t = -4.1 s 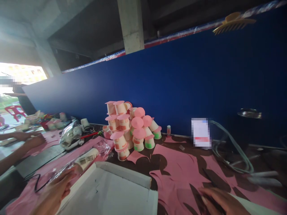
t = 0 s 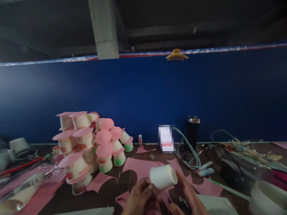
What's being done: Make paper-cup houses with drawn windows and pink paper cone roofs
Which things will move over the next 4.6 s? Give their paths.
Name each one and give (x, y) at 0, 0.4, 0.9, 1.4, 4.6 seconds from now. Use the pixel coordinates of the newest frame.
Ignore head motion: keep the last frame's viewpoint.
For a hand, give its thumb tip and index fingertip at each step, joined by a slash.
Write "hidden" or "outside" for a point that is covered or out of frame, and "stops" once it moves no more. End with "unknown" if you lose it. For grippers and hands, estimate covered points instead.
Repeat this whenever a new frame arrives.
plain white paper cup: (163, 177) (185, 182) (182, 185) (183, 183) (177, 183)
pink paper sheet with cutouts: (139, 172) (139, 172) (148, 185) (146, 189) (147, 196)
left hand: (154, 183)/(152, 187) (153, 183)/(154, 181) (147, 196)/(150, 199) (142, 181)/(145, 185) (155, 204)/(158, 201)
right hand: (173, 198)/(175, 172) (188, 181)/(189, 167) (182, 185)/(188, 168) (183, 185)/(190, 168) (177, 188)/(185, 166)

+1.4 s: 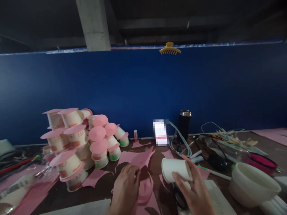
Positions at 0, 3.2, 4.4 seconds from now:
plain white paper cup: (176, 170) (171, 171) (143, 174)
pink paper sheet with cutouts: (141, 178) (142, 184) (147, 196)
left hand: (138, 172)/(141, 176) (151, 191)/(154, 188) (145, 175)/(141, 165)
right hand: (175, 172)/(182, 157) (171, 175)/(177, 155) (214, 146)/(210, 144)

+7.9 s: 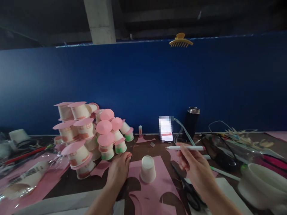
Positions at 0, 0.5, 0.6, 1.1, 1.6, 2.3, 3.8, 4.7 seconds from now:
plain white paper cup: (148, 169) (149, 167) (149, 167) (153, 172) (153, 176) (154, 177) (147, 179) (148, 180)
white marker with pink end: (186, 148) (181, 155) (178, 157) (179, 157) (177, 158) (174, 170) (158, 195) (163, 194)
left hand: (129, 155)/(131, 154) (150, 170)/(145, 152) (149, 167)/(146, 155) (152, 174)/(150, 157) (152, 178)/(152, 158) (156, 182)/(159, 167) (154, 177)/(156, 164) (156, 180)/(157, 165)
right hand: (181, 146)/(178, 145) (173, 153)/(171, 158) (171, 156)/(170, 163) (173, 155)/(170, 160) (172, 156)/(171, 165) (165, 174)/(163, 175) (151, 196)/(146, 199) (159, 198)/(157, 205)

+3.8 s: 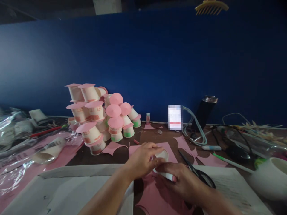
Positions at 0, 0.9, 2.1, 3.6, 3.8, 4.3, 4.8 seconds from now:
white marker with pink end: (166, 175) (171, 175) (181, 162) (176, 148) (177, 148) (177, 148) (172, 144)
right hand: (161, 176)/(156, 177) (168, 178)/(165, 183) (176, 166)/(174, 169) (171, 149)/(170, 153) (171, 149)/(171, 154) (170, 148)/(172, 155) (165, 146)/(168, 152)

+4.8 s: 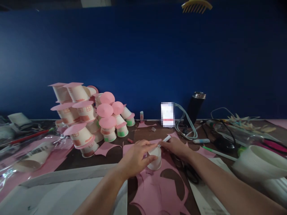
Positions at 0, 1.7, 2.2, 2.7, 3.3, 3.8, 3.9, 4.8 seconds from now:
plain white paper cup: (154, 158) (155, 157) (155, 157) (154, 157) (155, 157) (135, 134) (134, 132) (134, 130)
white marker with pink end: (165, 140) hidden hidden (144, 142) (174, 147) (171, 149) (172, 149) (174, 150)
left hand: (158, 157)/(159, 143) (158, 156)/(160, 145) (157, 156)/(160, 144) (158, 156)/(160, 145) (157, 154)/(157, 140) (136, 135)/(132, 127) (136, 135)/(131, 126) (127, 133)/(127, 123)

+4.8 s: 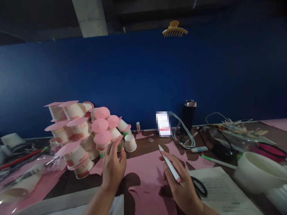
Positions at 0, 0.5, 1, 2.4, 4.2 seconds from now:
plain white paper cup: (130, 143) (130, 143) (130, 143) (136, 141) (157, 148)
white marker with pink end: (170, 164) (171, 164) (170, 165) (169, 168) (181, 163)
left hand: (122, 148)/(122, 138) (124, 155)/(128, 150) (125, 155)/(128, 151) (138, 143)/(133, 136) (154, 155)/(155, 153)
right hand: (166, 166)/(163, 153) (167, 167)/(163, 155) (166, 167)/(162, 156) (168, 170)/(163, 158) (175, 163)/(171, 155)

